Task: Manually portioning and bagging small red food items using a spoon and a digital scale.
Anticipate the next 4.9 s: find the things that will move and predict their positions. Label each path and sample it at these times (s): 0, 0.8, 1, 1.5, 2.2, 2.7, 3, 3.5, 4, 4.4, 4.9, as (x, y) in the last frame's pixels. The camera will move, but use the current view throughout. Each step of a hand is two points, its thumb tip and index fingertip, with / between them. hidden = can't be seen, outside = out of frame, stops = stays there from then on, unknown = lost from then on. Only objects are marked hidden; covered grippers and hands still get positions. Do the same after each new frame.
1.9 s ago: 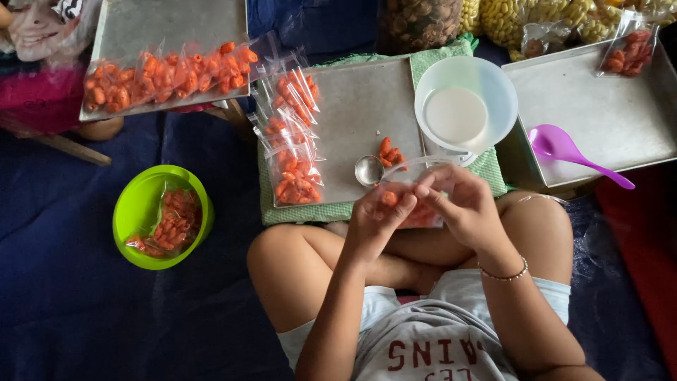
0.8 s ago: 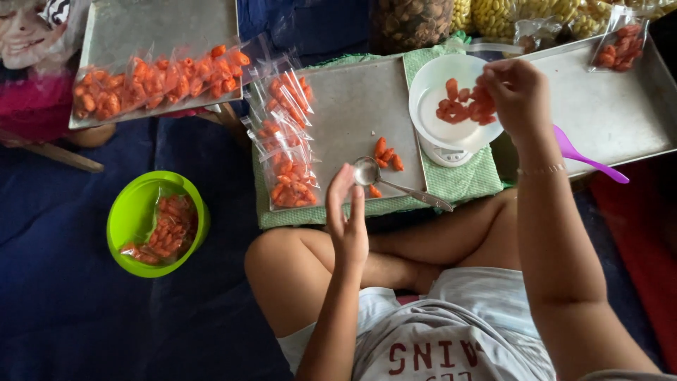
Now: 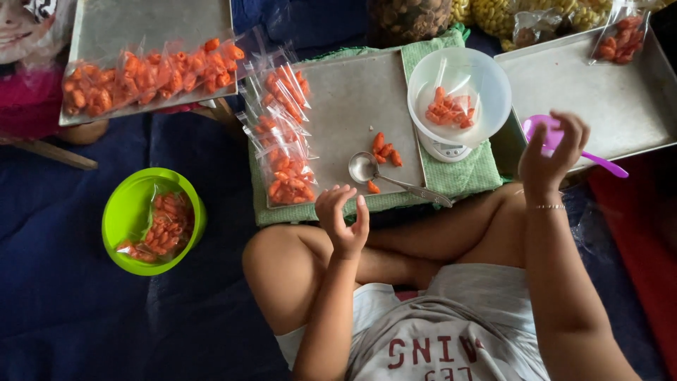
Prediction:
metal spoon: (387, 180) (387, 180) (387, 180) (390, 183) (398, 175) (388, 175) (423, 110) (496, 50) (583, 13) (609, 15) (588, 19)
small red snack piece: (372, 187) (372, 187) (372, 187) (372, 187) (372, 187) (365, 184) (397, 117) (469, 58) hidden hidden hidden
left hand: (360, 198)/(353, 190) (360, 199)/(353, 192) (359, 199)/(354, 192) (347, 210)/(347, 193) (345, 208)/(343, 195) stops
right hand: (544, 123)/(554, 111) (561, 132)/(580, 121) (561, 133)/(580, 121) (417, 199)/(415, 181) (438, 199)/(425, 185) (427, 173)/(416, 166) (490, 117)/(468, 106) (548, 66)/(527, 53) (618, 43)/(607, 23) (632, 31)/(623, 20) (620, 36)/(610, 28)

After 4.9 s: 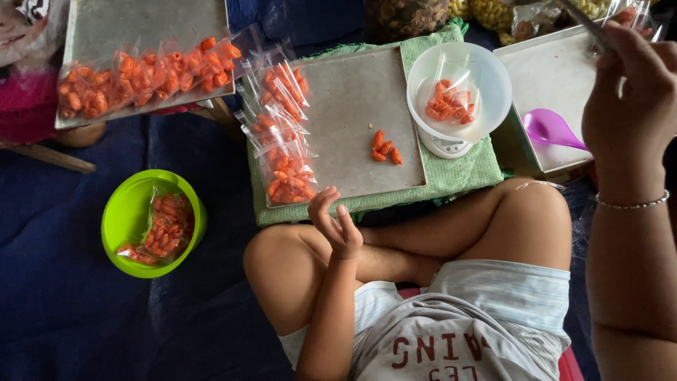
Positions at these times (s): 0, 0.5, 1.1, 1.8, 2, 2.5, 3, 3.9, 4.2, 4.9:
clear plastic bag of red snacks: (451, 99) (451, 99) (451, 99) (451, 99) (451, 99) (453, 101) (452, 105) (410, 216) (404, 216) (401, 227)
metal spoon: (580, 18) (407, 149) (400, 152) (395, 169) (398, 171) (403, 175) stops
small red snack piece: (378, 157) (378, 157) (377, 158) (376, 179) stops
left hand: (343, 207)/(337, 194) (340, 209)/(339, 195) (342, 209)/(340, 194) (343, 210)/(340, 195) (342, 210)/(340, 195) (345, 211)/(343, 197) (378, 204)/(352, 183) (401, 200)/(412, 194) (393, 197)/(404, 190) (395, 212)/(402, 211)
right hand: (613, 34)/(603, 26) (454, 169)/(434, 154) (441, 188)/(422, 159) (418, 196)/(420, 181) (423, 203)/(437, 182) (477, 84)/(489, 85) (470, 116)/(470, 104) (421, 216)/(423, 197) (413, 225)/(415, 208) (418, 233)/(413, 223)

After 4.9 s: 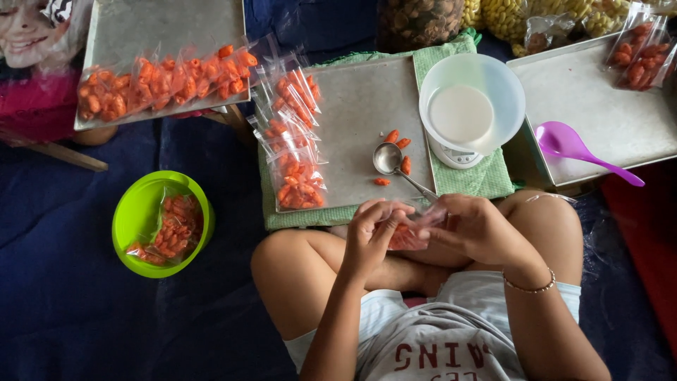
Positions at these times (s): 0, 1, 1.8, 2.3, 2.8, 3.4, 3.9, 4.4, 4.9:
clear plastic bag of red snacks: (408, 230) (342, 80) stops
clear plastic bag of red snacks: (647, 66) (647, 66) (647, 66) (647, 66) (663, 48) outside (478, 193) (455, 211) (443, 215)
left hand: (402, 215)/(409, 214) (352, 218)/(334, 212) (352, 216)/(338, 210) (358, 220)/(346, 215) (364, 223)/(354, 217) (375, 219)/(364, 210) (455, 212)/(433, 167) (441, 215)/(435, 182) (431, 204)/(418, 179)
right hand: (424, 237)/(420, 226) (350, 65)/(352, 66) (392, 64)/(405, 4) (604, 91)/(634, 57) (610, 96)/(645, 66) (576, 114)/(665, 75) (430, 260)/(441, 206) (441, 201)/(449, 171) (433, 202)/(436, 186)

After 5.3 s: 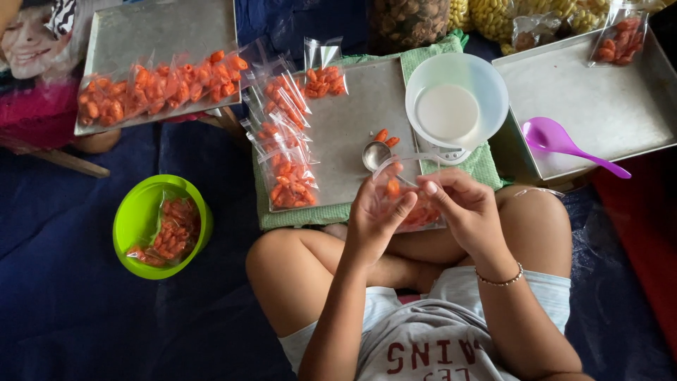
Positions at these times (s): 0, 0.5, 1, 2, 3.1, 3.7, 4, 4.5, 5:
clear plastic bag of red snacks: (408, 201) (409, 204) (410, 212) (403, 201) (400, 200) (474, 93) (453, 105) stops
left hand: (418, 197)/(400, 167) (396, 192)/(402, 184) (391, 184)/(406, 183) (391, 185)/(398, 182) (383, 182)/(387, 179) (359, 210)/(353, 202) (366, 208)/(360, 199) stops
right hand: (425, 188)/(421, 179) (423, 193)/(418, 184) (423, 191)/(417, 185) (424, 191)/(423, 179) (424, 189)/(417, 181) (497, 83)/(500, 76) (475, 92)/(475, 84) (555, 97)/(579, 69) (562, 138)/(581, 122)

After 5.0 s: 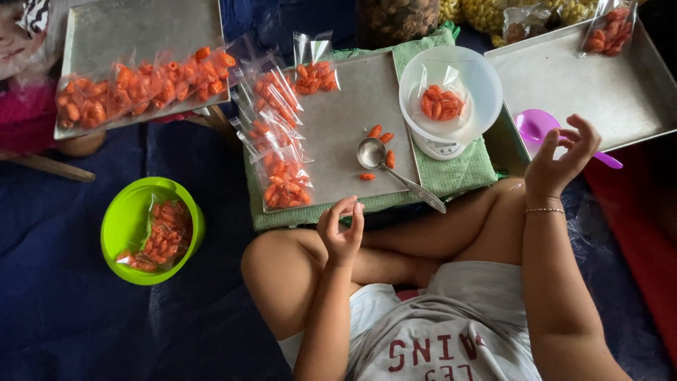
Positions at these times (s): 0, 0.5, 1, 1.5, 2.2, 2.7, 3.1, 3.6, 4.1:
metal spoon: (394, 174) (394, 174) (389, 172) (388, 168) (385, 164) (475, 56) (471, 54) (521, 43) (392, 157)
small red snack piece: (366, 177) (366, 177) (366, 177) (366, 177) (364, 167) (448, 51) (442, 74) stops
right hand: (554, 131)/(573, 115) (554, 132)/(573, 114) (414, 199)/(415, 182) (426, 195)/(415, 179) (433, 172)/(422, 166) (528, 73)/(510, 69) (517, 84)/(498, 67) (546, 76)/(545, 55) (439, 190)/(429, 165)

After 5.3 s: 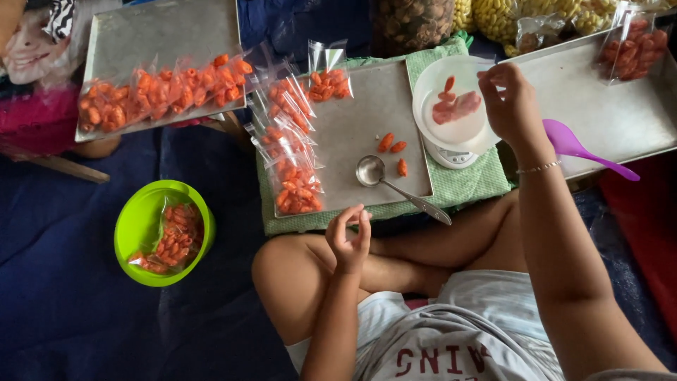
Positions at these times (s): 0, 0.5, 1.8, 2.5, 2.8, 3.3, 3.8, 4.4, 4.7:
clear plastic bag of red snacks: (457, 104) (446, 152) (413, 204) (332, 98) stops
left hand: (364, 214)/(359, 206) (427, 192)/(394, 151) (409, 191)/(408, 183) (365, 216)/(350, 208) (365, 216)/(349, 208) (361, 212)/(351, 208) (359, 211)/(352, 208) (352, 210)/(350, 207) (352, 211)/(352, 207)
right hand: (484, 83)/(489, 80) (483, 143)/(488, 128) (422, 196)/(423, 182) (343, 88)/(342, 87) (341, 114)/(348, 69) (348, 118)/(353, 97) (440, 183)/(441, 186) (449, 204)/(445, 197) (421, 211)/(419, 205)

